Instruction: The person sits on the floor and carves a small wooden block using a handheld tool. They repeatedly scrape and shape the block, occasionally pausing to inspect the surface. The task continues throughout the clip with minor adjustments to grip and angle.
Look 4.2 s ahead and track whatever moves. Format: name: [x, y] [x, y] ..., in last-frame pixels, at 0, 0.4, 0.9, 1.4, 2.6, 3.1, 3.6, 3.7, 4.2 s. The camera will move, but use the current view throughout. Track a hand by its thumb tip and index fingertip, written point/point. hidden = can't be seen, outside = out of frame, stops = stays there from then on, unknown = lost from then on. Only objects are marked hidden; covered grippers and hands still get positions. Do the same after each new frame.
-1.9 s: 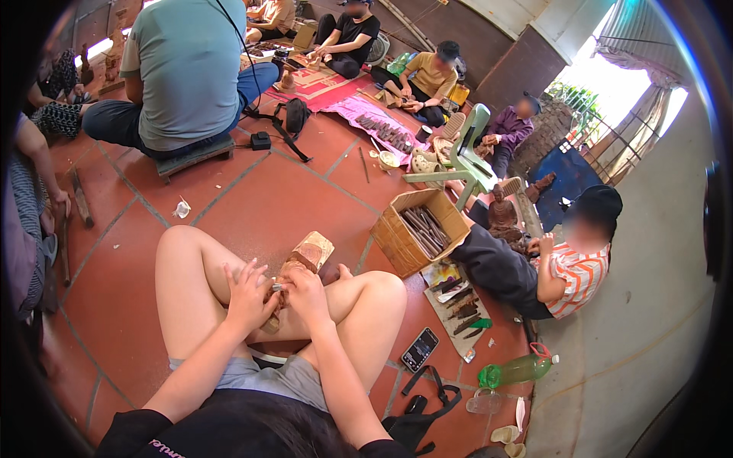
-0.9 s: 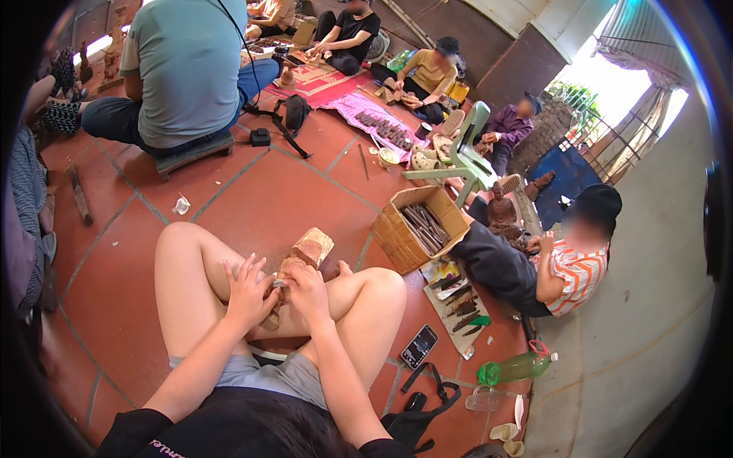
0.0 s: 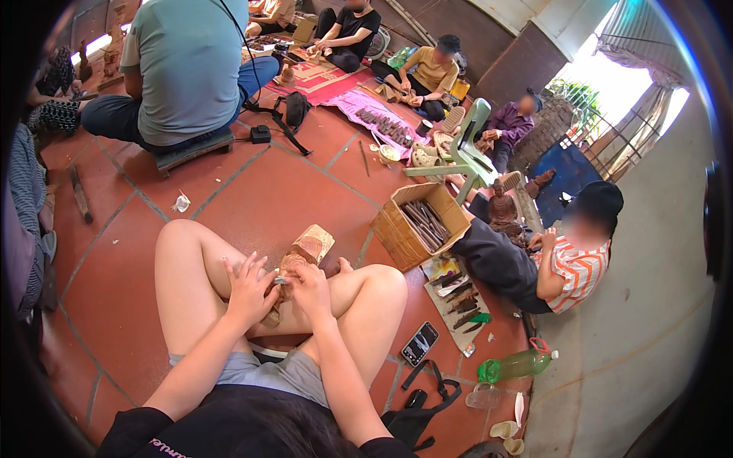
small metal scraper blade: [281, 279] [281, 280] [280, 279] [286, 280] [306, 258] [312, 255] [312, 254] [311, 253] [296, 258]
left hand: [277, 289]/[275, 272] [278, 290]/[275, 273] [277, 290]/[275, 272] [282, 290]/[279, 272] [282, 290]/[281, 272] [294, 306]/[284, 277] [301, 313]/[292, 273] [298, 317]/[284, 276] [290, 302]/[285, 274]
right hand: [290, 277]/[290, 268] [290, 278]/[290, 269] [290, 277]/[290, 268] [293, 280]/[293, 272] [314, 269]/[317, 261] [317, 267]/[323, 260] [317, 265]/[323, 257] [315, 264]/[322, 257] [302, 270]/[306, 261]

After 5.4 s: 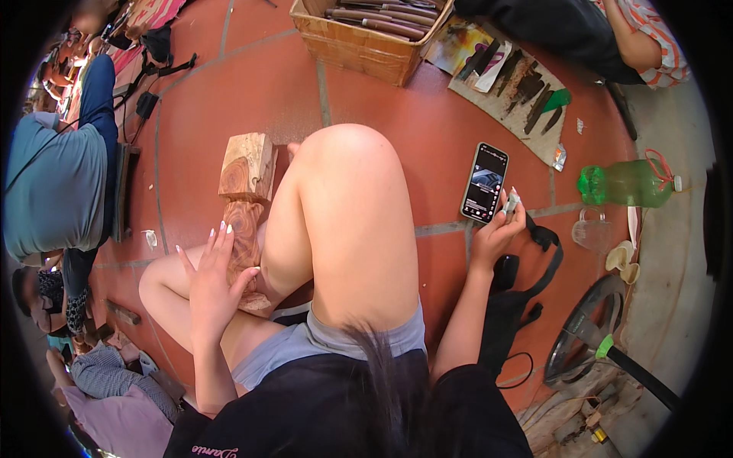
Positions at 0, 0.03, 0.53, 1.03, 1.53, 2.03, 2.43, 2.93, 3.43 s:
carved wooden figurine with block base: [243, 218] [243, 218] [242, 218] [244, 215] [240, 220] [198, 259] [163, 305] [168, 308] [189, 314]
small metal scraper blade: [512, 203] [511, 205] [522, 176] [513, 198] [520, 199] [481, 138] [207, 118] [216, 201] [238, 194]
left hand: [253, 272]/[228, 229] [254, 273]/[227, 231] [261, 287]/[225, 243] [258, 271]/[229, 228] [243, 274]/[223, 244] [160, 264]/[180, 240] [124, 303]/[136, 269] [167, 298]/[169, 292] [222, 246]/[197, 226]
right hand: [503, 209]/[518, 199] [501, 210]/[516, 200] [513, 184]/[526, 173] [504, 204]/[518, 195] [511, 199]/[527, 194] [461, 162]/[497, 123] [206, 139]/[220, 95] [227, 203]/[215, 194] [249, 196]/[239, 190]

